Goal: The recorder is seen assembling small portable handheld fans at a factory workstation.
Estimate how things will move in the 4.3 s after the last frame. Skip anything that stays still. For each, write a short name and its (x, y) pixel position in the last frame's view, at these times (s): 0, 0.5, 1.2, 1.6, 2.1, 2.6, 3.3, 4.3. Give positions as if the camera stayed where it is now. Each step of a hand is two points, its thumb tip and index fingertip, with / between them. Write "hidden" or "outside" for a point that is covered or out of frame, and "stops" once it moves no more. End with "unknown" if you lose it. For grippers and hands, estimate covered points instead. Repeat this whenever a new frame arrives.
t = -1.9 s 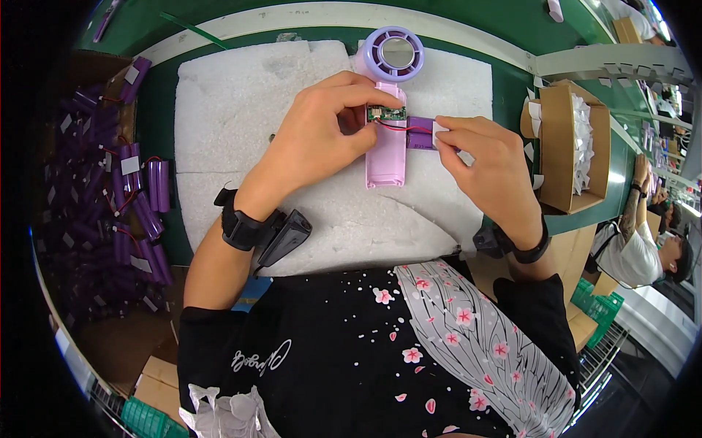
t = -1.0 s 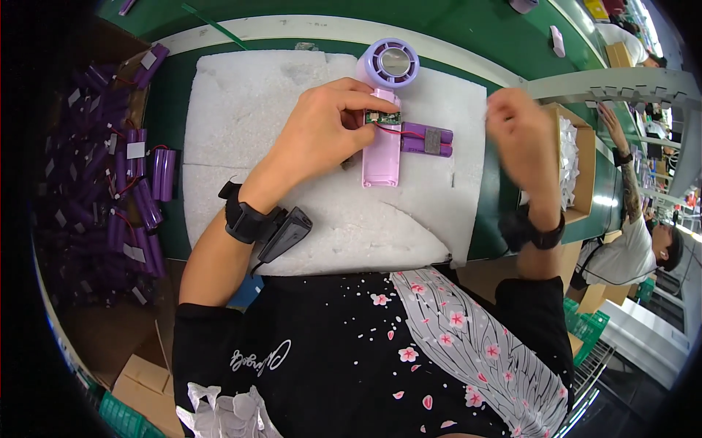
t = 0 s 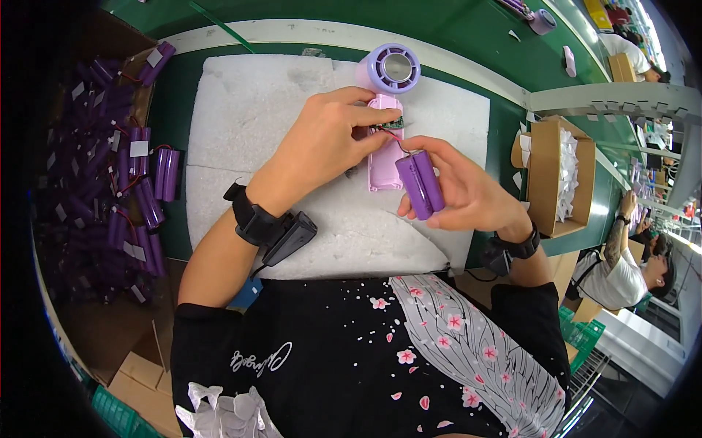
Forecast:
lilac handheld fan body: (387, 117) (385, 116) (389, 114) (394, 116) (393, 113) (388, 110) (402, 120) (572, 67)
purple battery pack: (420, 184) (416, 181) (390, 171) (389, 165) (386, 159) (384, 153) (398, 165) (552, 88)
left hand: (379, 135)/(398, 111) (383, 134)/(399, 114) (377, 132)/(399, 113) (373, 131)/(397, 113) (373, 132)/(395, 113) (378, 158)/(393, 112) (407, 142)/(424, 104) (194, 213)/(169, 200)
right hand: (426, 218)/(403, 141) (421, 215)/(412, 146) (391, 204)/(393, 154) (394, 197)/(398, 170) (387, 196)/(402, 180) (383, 185)/(393, 132) (416, 173)/(414, 125) (385, 198)/(384, 192)

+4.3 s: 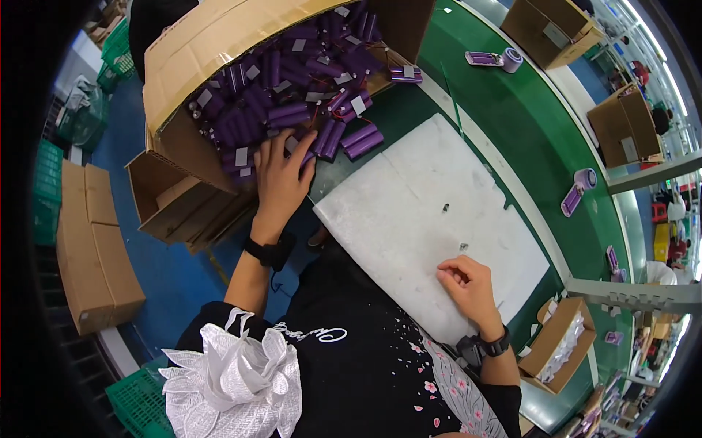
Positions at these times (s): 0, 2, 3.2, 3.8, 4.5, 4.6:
purple battery pack: hidden hidden (257, 176) (446, 252) (452, 252) (454, 250)
purple battery pack: hidden (285, 141) (388, 117) stops
purple battery pack: (287, 146) hidden (410, 95) stops
left hand: (310, 160)/(311, 133) (291, 140)/(288, 123) (263, 175)/(254, 147) (432, 261)/(476, 261) (411, 230)/(452, 226) (411, 165)/(433, 154)
right hand: (440, 275)/(442, 270) (438, 271)/(440, 268) (443, 274)/(444, 272) (459, 260)/(443, 242) (450, 244)/(443, 227) (453, 243)/(447, 226)

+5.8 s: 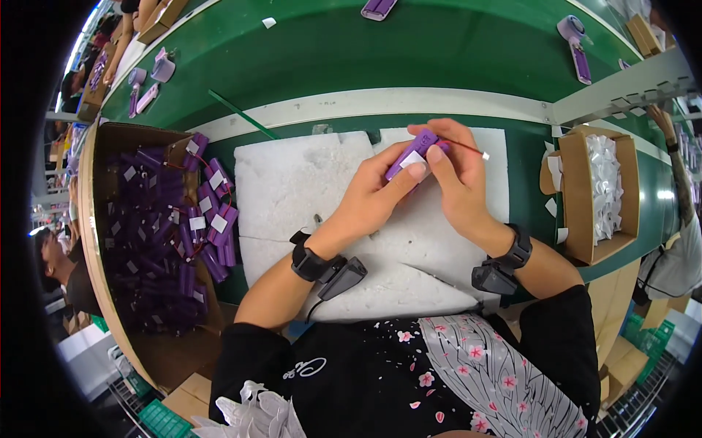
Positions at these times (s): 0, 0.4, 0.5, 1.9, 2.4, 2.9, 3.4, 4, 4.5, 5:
purple battery pack: (414, 157) (406, 159) (404, 155) (403, 153) (419, 154) (412, 153) (397, 153) (393, 134) (398, 112) (294, 90)
left hand: (420, 171)/(422, 151) (395, 172)/(412, 137) (391, 171)/(408, 135) (399, 169)/(408, 130) (416, 172)/(424, 135) (408, 173)/(412, 131) (395, 175)/(395, 131) (386, 149)/(390, 114) (373, 111)/(396, 95) (299, 95)/(288, 83)
right hand: (434, 147)/(424, 130) (444, 144)/(438, 137) (443, 145)/(438, 138) (409, 165)/(399, 167) (430, 166)/(413, 174) (418, 163)/(407, 171) (407, 165)/(392, 168) (433, 164)/(427, 180) (624, 156)/(627, 163) (320, 27)/outside

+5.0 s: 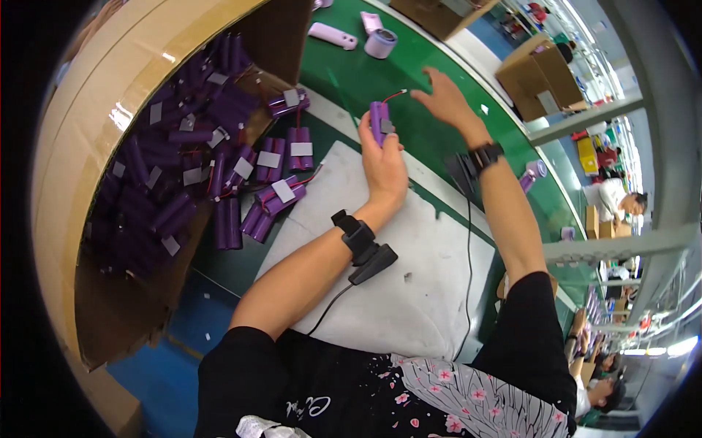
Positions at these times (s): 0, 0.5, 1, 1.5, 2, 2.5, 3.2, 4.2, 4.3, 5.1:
purple battery pack: (382, 124) (388, 128) (434, 158) (471, 245) (445, 260) (434, 271) (426, 270) hidden hidden (444, 274)
lilac handheld fan body: (377, 36) (400, 63) (443, 255) (418, 252) stops
left hand: (388, 133)/(377, 114) (395, 140)/(383, 115) (427, 168)/(430, 148) (452, 251)/(471, 228) (408, 259)/(415, 248) (405, 260)/(415, 252) (402, 251)/(422, 251) (421, 259)/(416, 256) (428, 255)/(418, 255) (418, 258)/(432, 240)
right hand: (414, 92)/(427, 69) (403, 77)/(415, 56) (473, 248)/(462, 218) (475, 241)/(474, 222) (425, 254)/(443, 253) (419, 266)/(434, 264) (416, 269)/(427, 261) (425, 263)/(428, 263) (421, 265)/(425, 264) (423, 265)/(427, 258)

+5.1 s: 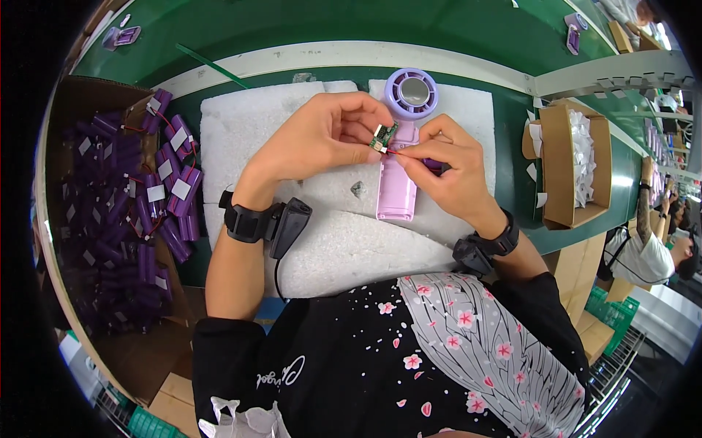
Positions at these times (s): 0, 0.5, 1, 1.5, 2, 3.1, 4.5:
lilac handheld fan body: (404, 142) (403, 142) (404, 142) (406, 141) (407, 141) (408, 142) (395, 117)
left hand: (380, 161)/(390, 129) (378, 155)/(384, 128) (378, 146)/(394, 125) (378, 147)/(391, 131) (375, 150)/(392, 135) (383, 147)/(402, 133) (377, 134)/(401, 111)
right hand: (402, 161)/(401, 152) (402, 157)/(403, 149) (402, 151)/(406, 125) (401, 149)/(409, 124) (406, 151)/(412, 132) (417, 158)/(417, 142) (462, 209)/(419, 128)

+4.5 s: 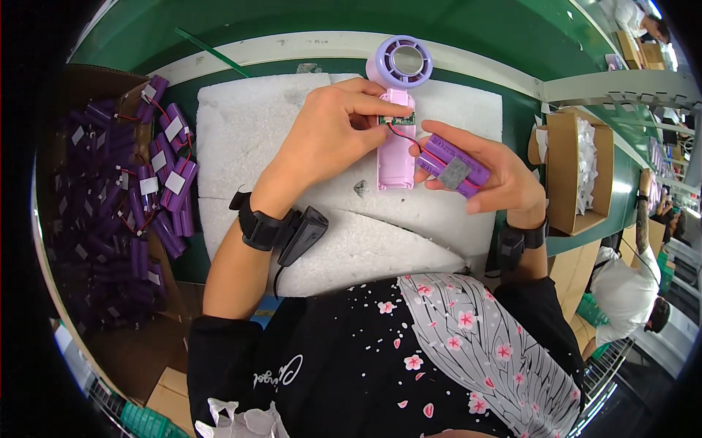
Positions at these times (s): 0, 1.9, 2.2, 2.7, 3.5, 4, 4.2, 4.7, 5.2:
purple battery pack: (452, 166) (402, 168) (401, 164) (400, 158) (405, 165) (414, 166) (420, 165) outside outside
lilac handheld fan body: (398, 113) (399, 117) (398, 115) (398, 112) (405, 119) (416, 121) (421, 119) outside outside
left hand: (380, 130)/(406, 108) (388, 130)/(403, 116) (385, 131)/(407, 111) (388, 142)/(406, 111) (400, 160)/(414, 118) (397, 137)/(427, 119) (401, 128)/(433, 113) (418, 97)/(422, 79) (401, 106)/(409, 79)
right hand: (466, 213)/(424, 127) (409, 198)/(410, 164) (412, 194)/(415, 169) (409, 188)/(419, 149) (404, 138)/(414, 134) (423, 184)/(424, 151) (425, 192)/(427, 145) (410, 29)/outside (240, 136)/(244, 131)

